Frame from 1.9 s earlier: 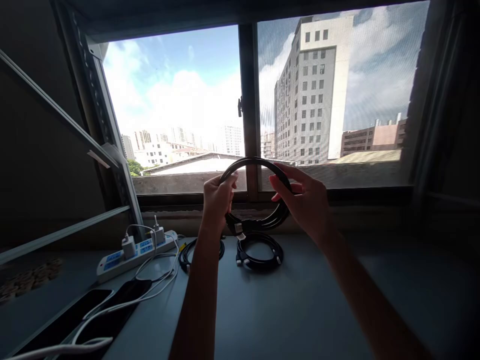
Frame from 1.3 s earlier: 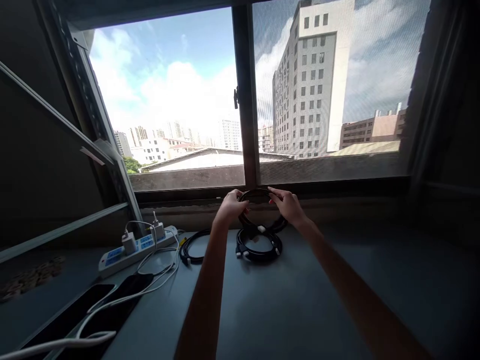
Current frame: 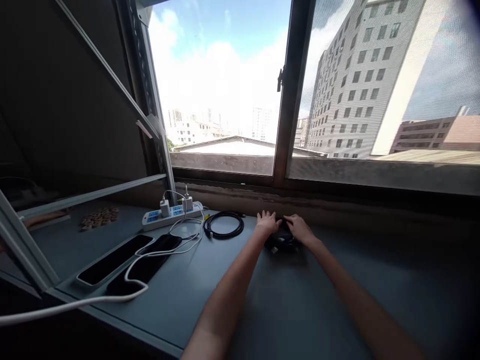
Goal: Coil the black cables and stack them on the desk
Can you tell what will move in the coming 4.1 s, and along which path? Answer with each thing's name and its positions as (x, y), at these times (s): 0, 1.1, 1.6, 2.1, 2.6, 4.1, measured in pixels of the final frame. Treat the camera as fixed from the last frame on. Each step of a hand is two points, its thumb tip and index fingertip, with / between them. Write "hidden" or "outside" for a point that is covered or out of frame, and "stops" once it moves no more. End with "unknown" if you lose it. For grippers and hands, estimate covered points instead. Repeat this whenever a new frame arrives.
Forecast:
black coiled cable: (281, 236) (282, 238) (281, 238) (288, 235) (286, 230) (290, 231)
left hand: (284, 221)/(276, 212) (280, 228)/(277, 213) (278, 227)/(277, 213) (279, 226)/(275, 213) (276, 213)/(268, 202) (271, 216)/(279, 212)
right hand: (284, 222)/(284, 218) (279, 223)/(279, 219) (279, 221)/(280, 217) (285, 212)/(285, 212) (330, 190)/(318, 192) (284, 239)/(286, 239)

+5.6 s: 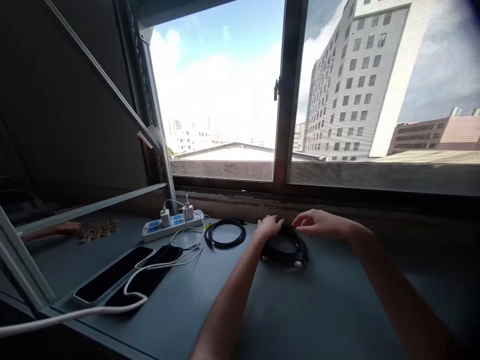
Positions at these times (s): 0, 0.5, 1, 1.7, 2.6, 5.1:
black coiled cable: (225, 234) (225, 233) (230, 224) (249, 194) (284, 186) (341, 213)
left hand: (284, 220)/(277, 217) (247, 225)/(243, 223) unknown
right hand: (297, 233)/(294, 230) (319, 181)/(311, 176) (359, 162)/(340, 172) (286, 193)/(291, 211) (282, 195)/(273, 174) (317, 183)/(310, 173)

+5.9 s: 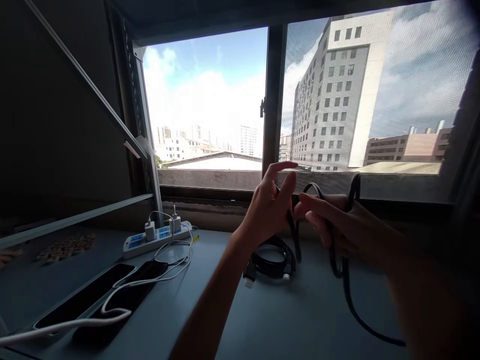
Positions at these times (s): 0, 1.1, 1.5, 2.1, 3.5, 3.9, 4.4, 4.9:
black coiled cable: (323, 230) (328, 258) (331, 231) (320, 228) (323, 188) (313, 183) (292, 190) (292, 208)
left hand: (299, 174)/(301, 168) (317, 193)/(315, 181) (308, 203)/(294, 170) (294, 176)/(276, 213) (311, 211)/(325, 250) (285, 186)/(294, 200) (263, 183)/(270, 182) (264, 186)/(274, 186)
right hand: (296, 201)/(306, 230) (308, 214)/(303, 215) (331, 192)/(331, 185) (326, 195)/(320, 186) (339, 183)/(366, 224) (335, 180)/(350, 203) (302, 183)/(315, 173) (300, 188)/(301, 168)

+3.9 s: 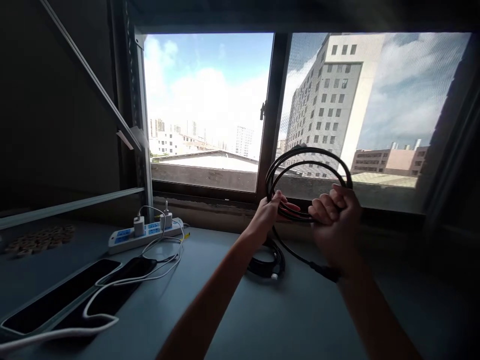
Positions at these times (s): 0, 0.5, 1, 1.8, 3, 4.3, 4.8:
black coiled cable: (308, 187) (289, 192) (289, 209) (300, 216) (273, 218) (272, 215) (272, 214)
left hand: (282, 189)/(290, 202) (261, 184)/(268, 184) (262, 187)/(272, 187) (297, 191)/(289, 200) (289, 199)/(278, 213) (285, 182)/(267, 208) (270, 174)/(256, 205)
right hand: (329, 185)/(341, 208) (299, 187)/(311, 178) (297, 191)/(300, 172) (312, 184)/(307, 177) (283, 212)/(281, 197) (284, 204)/(285, 200) (282, 202)/(285, 205)

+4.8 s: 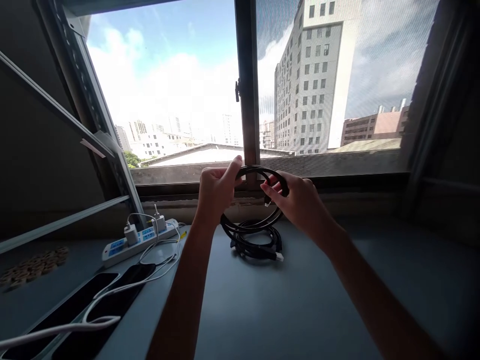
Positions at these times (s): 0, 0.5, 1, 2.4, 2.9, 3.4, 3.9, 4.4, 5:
black coiled cable: (253, 200) (256, 201) (257, 200) (256, 210) (254, 199) (250, 199) (245, 191) (244, 191) (254, 196)
left hand: (243, 160)/(231, 195) (244, 161)/(237, 195) (246, 163)/(238, 194) (253, 171)/(233, 193) (249, 164)/(245, 180) (239, 163)/(233, 183) (230, 160)/(229, 174) (238, 157)/(233, 174) (234, 159)/(234, 176)
right hand: (264, 186)/(267, 189) (265, 189)/(270, 189) (264, 188)/(274, 192) (261, 180)/(263, 192) (265, 180)/(267, 189) (262, 177)/(261, 189) (266, 177)/(266, 183) (265, 176)/(262, 184) (264, 185)/(263, 167)

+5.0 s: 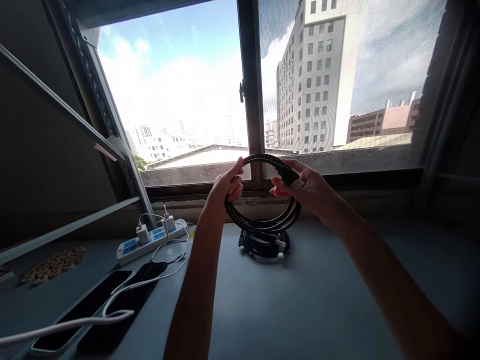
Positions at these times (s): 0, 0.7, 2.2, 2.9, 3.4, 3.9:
black coiled cable: (263, 194) (275, 199) (266, 217) (266, 231) stops
left hand: (243, 158)/(243, 175) (270, 197)/(265, 197) (252, 227)/(251, 233) (255, 230)/(252, 230) (262, 224)/(254, 211) (254, 207)/(246, 210)
right hand: (273, 183)/(271, 166) (286, 186)/(281, 181) (275, 206)/(278, 211) (273, 223)/(274, 221) (270, 221)/(271, 217) (278, 213)/(279, 212)

